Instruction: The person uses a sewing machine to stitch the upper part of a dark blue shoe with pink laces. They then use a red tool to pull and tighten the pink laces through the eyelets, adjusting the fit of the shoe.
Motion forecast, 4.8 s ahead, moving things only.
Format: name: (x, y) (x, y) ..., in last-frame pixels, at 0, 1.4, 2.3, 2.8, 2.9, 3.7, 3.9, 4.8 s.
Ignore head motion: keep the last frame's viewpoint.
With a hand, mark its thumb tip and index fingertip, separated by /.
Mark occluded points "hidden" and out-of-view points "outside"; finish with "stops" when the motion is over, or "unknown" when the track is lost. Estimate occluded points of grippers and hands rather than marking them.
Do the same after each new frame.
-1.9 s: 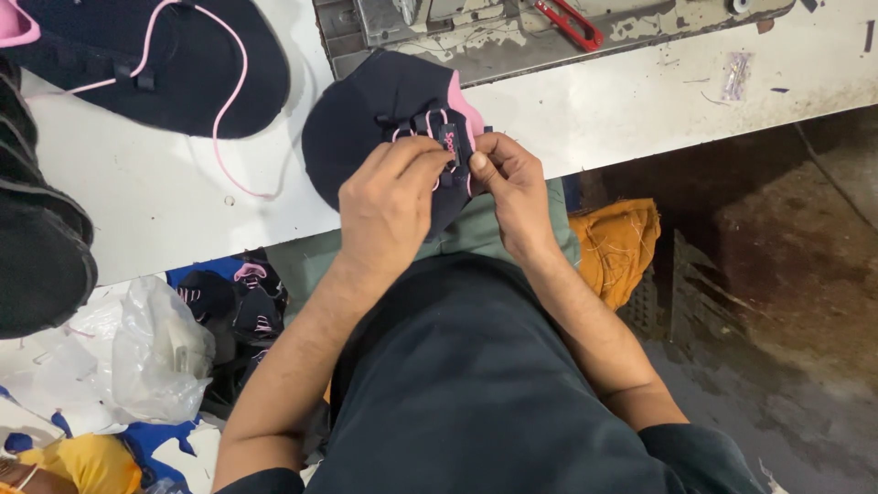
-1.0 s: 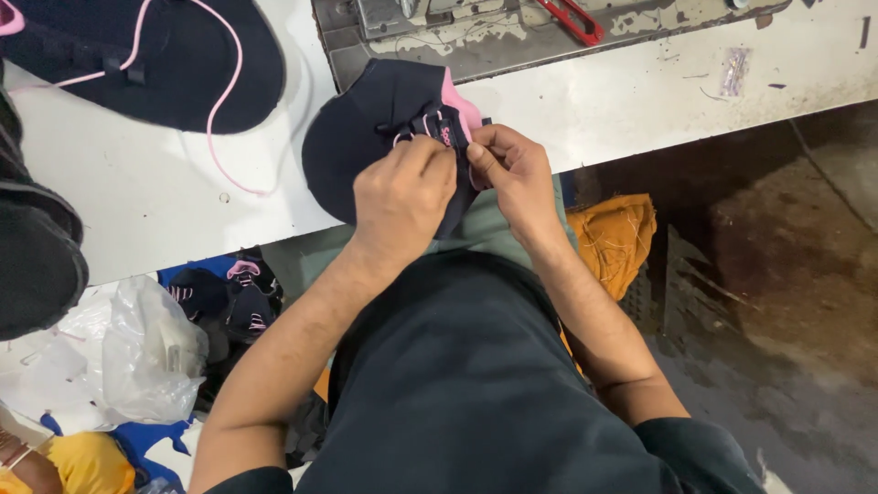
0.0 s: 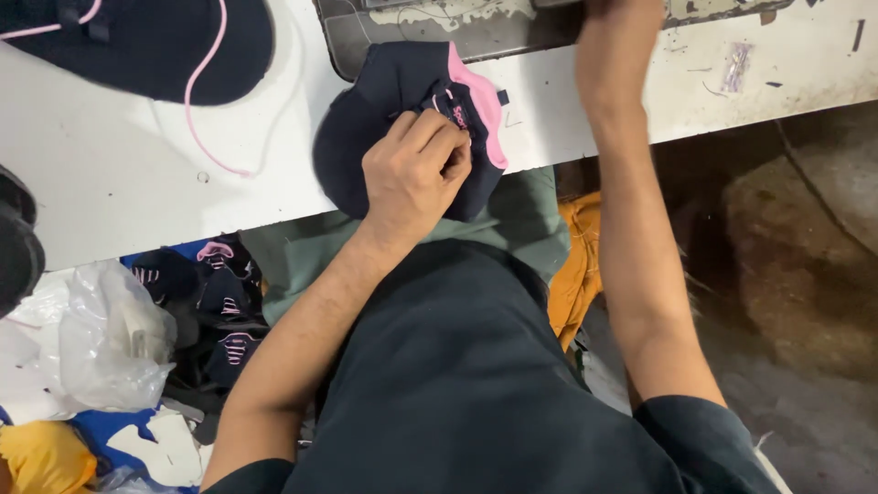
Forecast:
dark blue shoe upper with pink laces: (409, 121) (397, 123) (402, 120) (394, 125) (388, 127) (377, 124) stops
red thread snips: hidden (484, 201) (492, 200) (511, 125) (507, 124) (467, 217) (460, 208) (466, 207)
left hand: (460, 144)/(457, 146) (456, 148)/(454, 142) (458, 153)/(456, 144) (458, 152)/(452, 137) (458, 151)/(451, 135) (440, 146)/(432, 139) (438, 148)/(430, 141) (440, 150)/(431, 148)

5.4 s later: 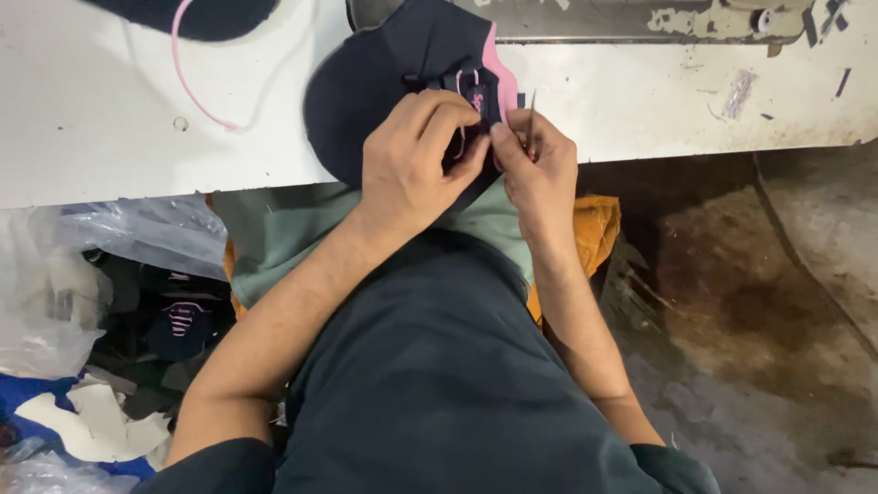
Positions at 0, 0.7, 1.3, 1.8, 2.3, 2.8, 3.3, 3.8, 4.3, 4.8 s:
dark blue shoe upper with pink laces: (409, 91) (406, 92) (407, 91) (411, 92) (414, 90) (412, 81) (418, 84) (415, 86) (421, 88) (422, 79)
red thread snips: (532, 134) (538, 140) (485, 190) (486, 186) (568, 140) (544, 133) (519, 180) (497, 174) (497, 170) (564, 137)
left hand: (476, 131)/(466, 121) (466, 123)/(457, 119) (464, 121)/(457, 117) (469, 129)/(461, 124) (471, 135)/(462, 128) (484, 116)/(474, 115) (474, 112)/(460, 110) (475, 113)/(464, 109) (480, 122)/(468, 119) (480, 126)/(469, 119)
right hand: (499, 128)/(497, 124) (510, 131)/(502, 126) (499, 145)/(484, 177) (501, 138)/(489, 167) (541, 135)/(515, 144) (501, 116)/(514, 119) (550, 125)/(507, 137) (506, 128)/(493, 155) (509, 128)/(503, 149) (533, 124)/(519, 125)

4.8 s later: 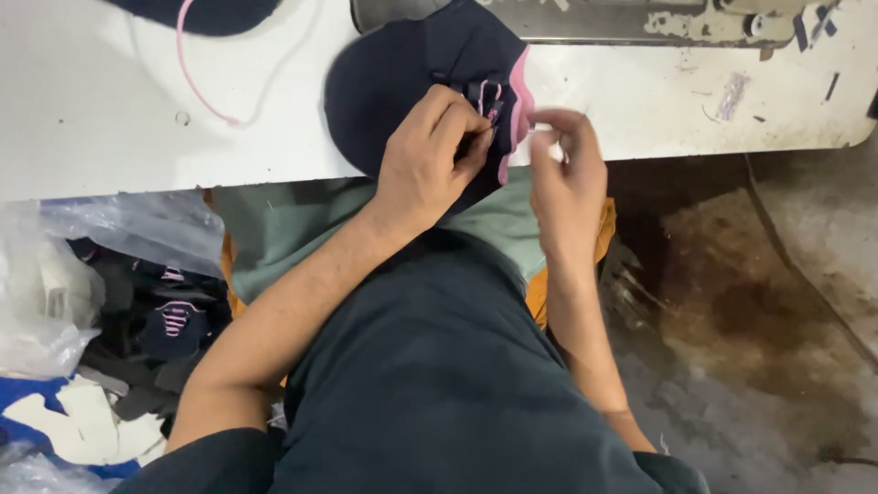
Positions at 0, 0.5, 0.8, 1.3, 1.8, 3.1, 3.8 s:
red thread snips: (562, 148) (537, 149) (553, 128) (504, 183) (501, 180) (531, 144) (543, 129)
left hand: (482, 138)/(472, 132) (490, 116)/(482, 124) (492, 117)/(479, 114) (486, 120)/(479, 113) (486, 123)/(473, 121) (489, 127)/(479, 120) (489, 130)/(473, 113)
right hand: (532, 137)/(519, 137) (511, 122)/(517, 116) (514, 120)/(521, 113) (519, 139)/(497, 164) (514, 136)/(497, 160) (502, 124)/(510, 122) (507, 113)/(512, 111)

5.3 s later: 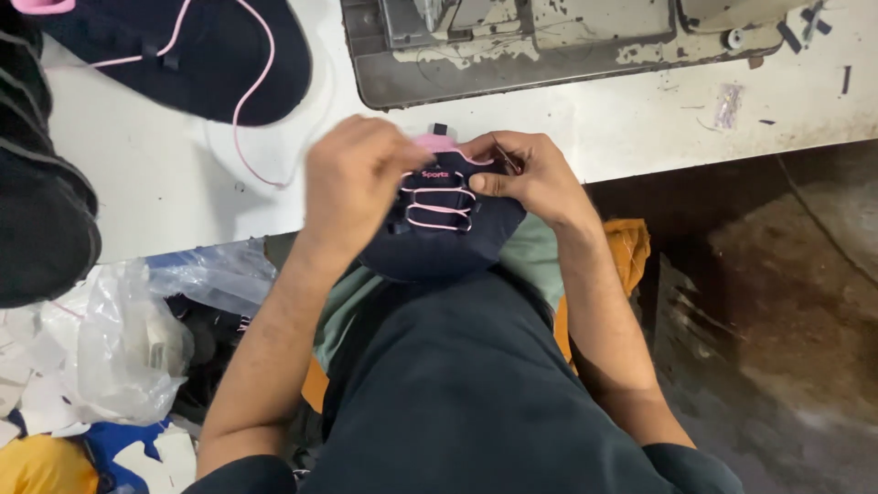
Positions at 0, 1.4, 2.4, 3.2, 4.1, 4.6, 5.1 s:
left hand: (401, 131)/(392, 141) (433, 175)/(439, 164) (440, 183)/(457, 162) (436, 181)/(447, 161) (366, 147)/(359, 145) (374, 134)/(381, 149) (421, 169)/(415, 163)

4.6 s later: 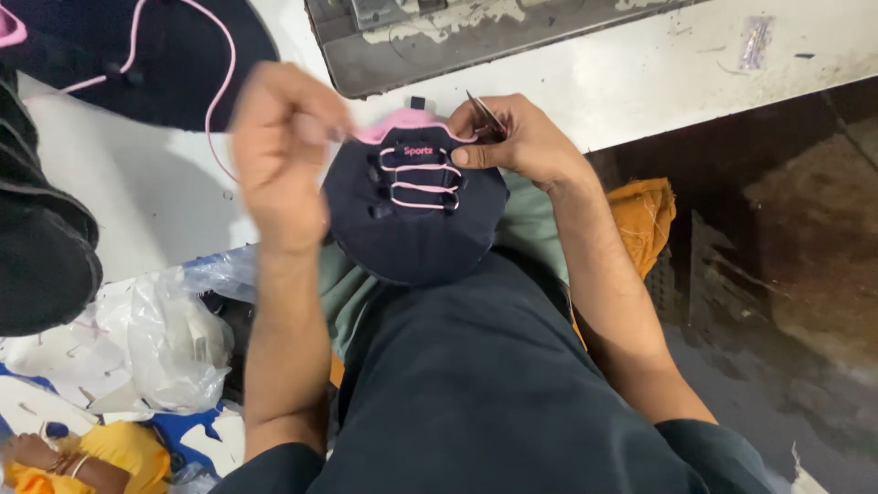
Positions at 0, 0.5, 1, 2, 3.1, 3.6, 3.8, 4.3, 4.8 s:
left hand: (332, 125)/(344, 139) (400, 153)/(392, 149) (281, 111)/(273, 130) (353, 108)/(349, 126) (361, 149)/(352, 148) (389, 173)/(385, 155) (387, 163)/(382, 153) (386, 225)/(367, 221) (392, 162)/(397, 139)

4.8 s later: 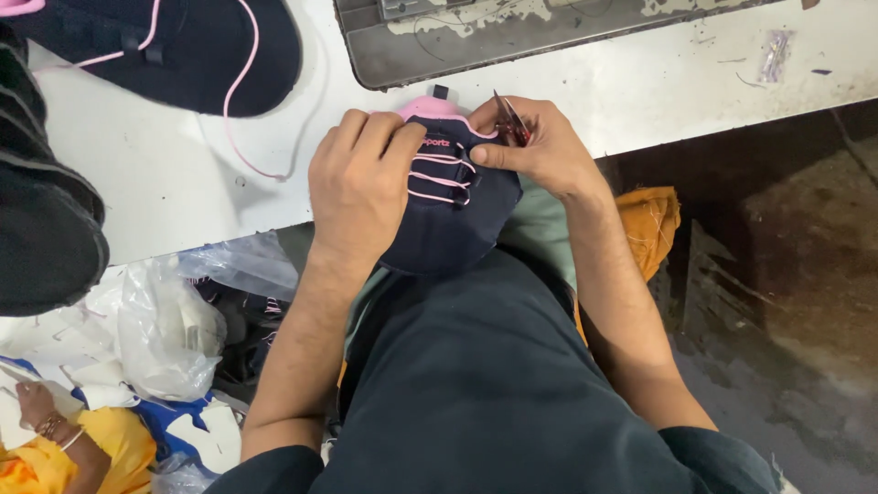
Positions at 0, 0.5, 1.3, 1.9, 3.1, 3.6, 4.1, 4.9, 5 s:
dark blue shoe upper with pink laces: (439, 185) (434, 178) (434, 164) (442, 151) (455, 156) stops
red thread snips: (513, 122) (508, 120) (529, 111) (539, 107) (530, 112) (531, 113) (529, 109) stops
left hand: (412, 152)/(419, 128) (407, 128)/(402, 120) (390, 153)/(354, 107) (395, 154)/(395, 122) (412, 127)/(408, 123) (389, 121)/(389, 118) (386, 115)/(385, 115) (397, 113)/(390, 116) (395, 113)/(389, 117)
right hand: (472, 160)/(469, 133) (469, 157)/(470, 132) (490, 126)/(485, 117) (499, 107)/(495, 99) (487, 118)/(486, 101) (489, 117)/(488, 103) (490, 113)/(489, 98) (497, 107)/(496, 94) (496, 107)/(495, 94)

